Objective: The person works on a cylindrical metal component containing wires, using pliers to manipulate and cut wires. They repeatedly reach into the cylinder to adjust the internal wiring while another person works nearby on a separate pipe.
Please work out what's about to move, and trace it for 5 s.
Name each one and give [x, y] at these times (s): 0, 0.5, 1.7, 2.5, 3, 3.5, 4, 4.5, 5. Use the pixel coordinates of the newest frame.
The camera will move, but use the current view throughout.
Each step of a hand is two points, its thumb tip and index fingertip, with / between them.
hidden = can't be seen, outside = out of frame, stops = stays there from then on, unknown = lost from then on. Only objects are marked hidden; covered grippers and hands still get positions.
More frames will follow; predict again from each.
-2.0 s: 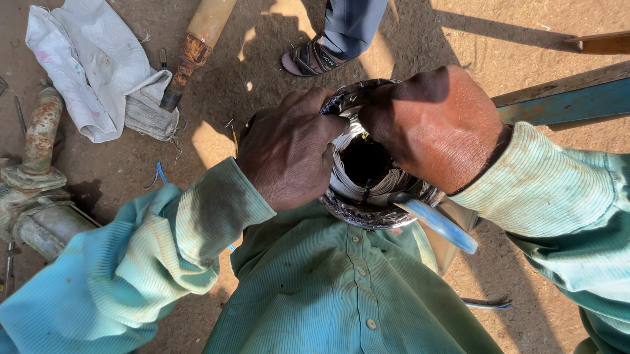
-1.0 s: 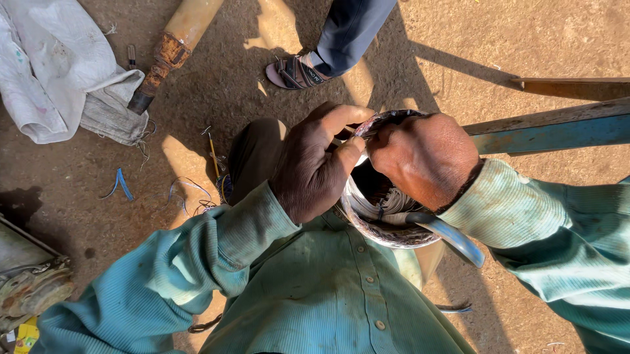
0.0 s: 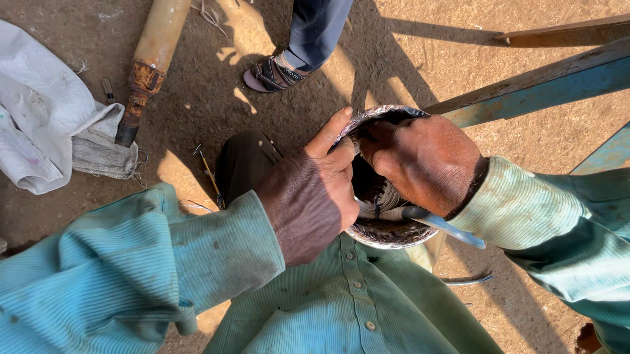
cylindrical metal motor housing with wire windings: [388, 183] [386, 182] [390, 183] [384, 177] [397, 174] [398, 189] [401, 163] [389, 173] [393, 171]
left hand: [333, 211]/[315, 200] [336, 216]/[324, 205] [382, 120]/[385, 105] [376, 119]/[378, 102] [433, 125]/[449, 129] [427, 141]/[448, 133] [400, 102]/[419, 91] [343, 116]/[356, 93] [383, 144]/[387, 120]
right hand: [383, 162]/[360, 138] [389, 164]/[370, 133] [418, 168]/[381, 132] [414, 170]/[391, 121] [480, 232]/[486, 178] [450, 264]/[469, 209] [476, 216]/[475, 163] [458, 144]/[434, 109] [466, 195]/[472, 176]

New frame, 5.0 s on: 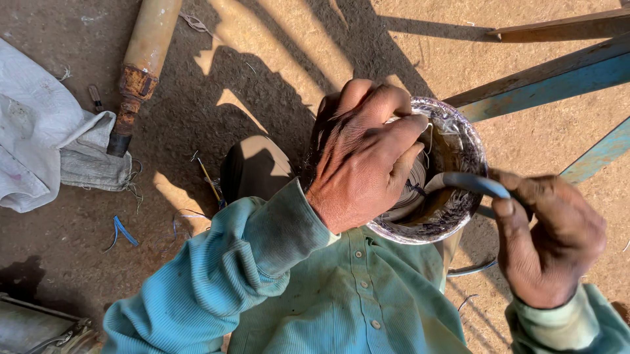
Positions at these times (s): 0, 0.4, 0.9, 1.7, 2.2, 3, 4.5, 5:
cylindrical metal motor housing with wire windings: [423, 172] [429, 174] [425, 174] [424, 180] [424, 182] [419, 178] [406, 181] [414, 182]
left hand: [415, 145]/[421, 121] [408, 149]/[398, 149] [430, 148]/[424, 147] [407, 161]/[398, 157] [405, 158]/[404, 151] [387, 121]/[385, 121] [404, 96]/[392, 85] [411, 88]/[403, 82]
right hand: [497, 192]/[500, 173] [496, 234]/[485, 220] [484, 239]/[481, 218] [471, 185]/[477, 160] [465, 193]/[453, 166] [441, 157]/[432, 136] [436, 148]/[424, 133] [438, 148]/[421, 135]

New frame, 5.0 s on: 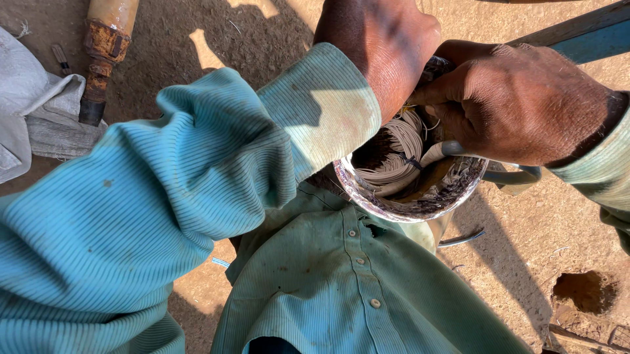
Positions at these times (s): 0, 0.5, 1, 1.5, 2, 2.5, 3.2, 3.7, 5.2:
cylindrical metal motor housing with wire windings: [408, 152] [416, 154] [428, 142] [427, 129] [425, 128] [430, 133] [413, 141] [417, 143] [395, 147]
left hand: [409, 48]/[401, 42] [420, 39]/[422, 30] [462, 116]/[454, 117] [445, 132]/[435, 137] [445, 131]/[433, 133] [450, 129]/[434, 130] [398, 87]/[388, 83] [400, 83]/[384, 68] [374, 127]/[383, 108]
right hand: [435, 117]/[418, 102] [436, 108]/[444, 98] [459, 122]/[453, 90] [453, 112]/[437, 91] [450, 111]/[433, 93] [453, 113]/[439, 99] [438, 110]/[435, 95] [444, 120]/[445, 103] [427, 119]/[438, 105]

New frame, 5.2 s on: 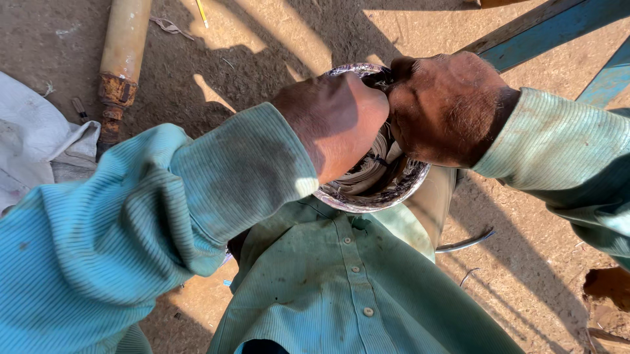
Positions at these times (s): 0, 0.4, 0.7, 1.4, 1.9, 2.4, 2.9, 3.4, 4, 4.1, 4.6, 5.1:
cylindrical metal motor housing with wire windings: [372, 148] [344, 140] [339, 143] [339, 141] [348, 146] [354, 145] [384, 135] [391, 135] [382, 135] [380, 136] stops
left hand: [349, 131]/[355, 114] [307, 122]/[288, 86] [295, 118]/[269, 92] [300, 89]/[293, 71] [333, 133]/[328, 123] [338, 146]/[334, 150] [368, 159]/[366, 144] [375, 161]/[385, 130] [374, 160]/[378, 141] [373, 160]/[377, 142] [338, 136]/[346, 101] [341, 138]/[338, 131]
right hand: [397, 119]/[406, 106] [384, 136]/[390, 108] [378, 134]/[376, 110] [370, 135]/[366, 107] [370, 133]/[368, 107] [385, 131]/[393, 115] [443, 122]/[427, 81] [450, 113]/[435, 80] [449, 114]/[429, 82] [448, 115]/[429, 83] [443, 115]/[427, 80] [448, 125]/[431, 89]

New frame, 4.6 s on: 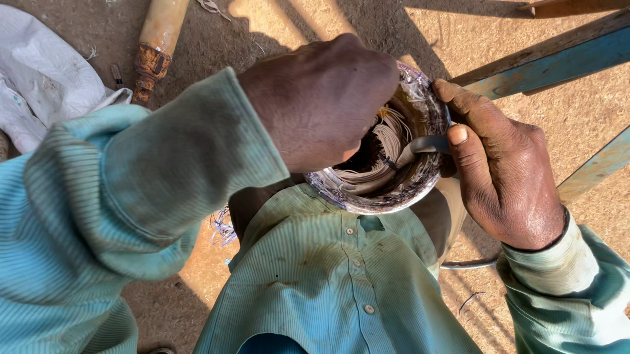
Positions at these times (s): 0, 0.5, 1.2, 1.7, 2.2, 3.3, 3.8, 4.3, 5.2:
cylindrical metal motor housing with wire windings: [384, 143] [383, 140] [379, 134] [379, 150] [358, 154] [370, 128] [355, 153] [375, 187] [380, 139]
left hand: [347, 130]/[360, 96] [353, 134]/[352, 127] [333, 127]/[304, 135] [336, 147]/[319, 146] [327, 141]/[312, 147] [398, 73]/[400, 72] [385, 118]/[361, 96] [390, 148]/[373, 136] [366, 132]/[339, 122]
right hand: [456, 122]/[446, 84] [457, 132]/[446, 92] [450, 137]/[444, 94] [452, 144]/[449, 109] [449, 144]/[442, 100] [444, 187]/[433, 122] [410, 164]/[420, 116] [401, 229]/[419, 208] [446, 99]/[433, 93]

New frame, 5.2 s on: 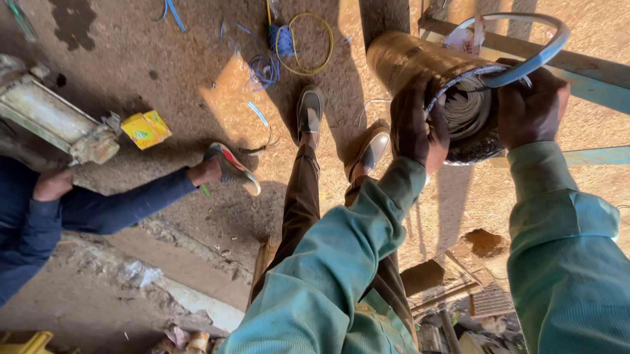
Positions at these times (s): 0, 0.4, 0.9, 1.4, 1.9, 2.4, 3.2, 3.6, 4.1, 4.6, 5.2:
cylindrical metal motor housing with wire windings: [443, 93] [443, 93] [458, 96] [473, 98] [464, 108] stops
short piece of white wire: [374, 103] [374, 103] [382, 105] [348, 129] [382, 159] [546, 302] [518, 257] [610, 205] [322, 300] [355, 175] [408, 81]
left hand: [441, 96]/[427, 74] [407, 133]/[388, 112] [367, 123]/[364, 118] [350, 138]/[348, 139] [349, 270]/[344, 264] [462, 321]/[476, 281] [429, 235]/[405, 234] [376, 242]/[376, 204] [380, 323]/[386, 307] [395, 191]/[389, 184] [406, 142]/[400, 130]
right hand: [508, 82]/[504, 69] [524, 80]/[527, 71] unknown

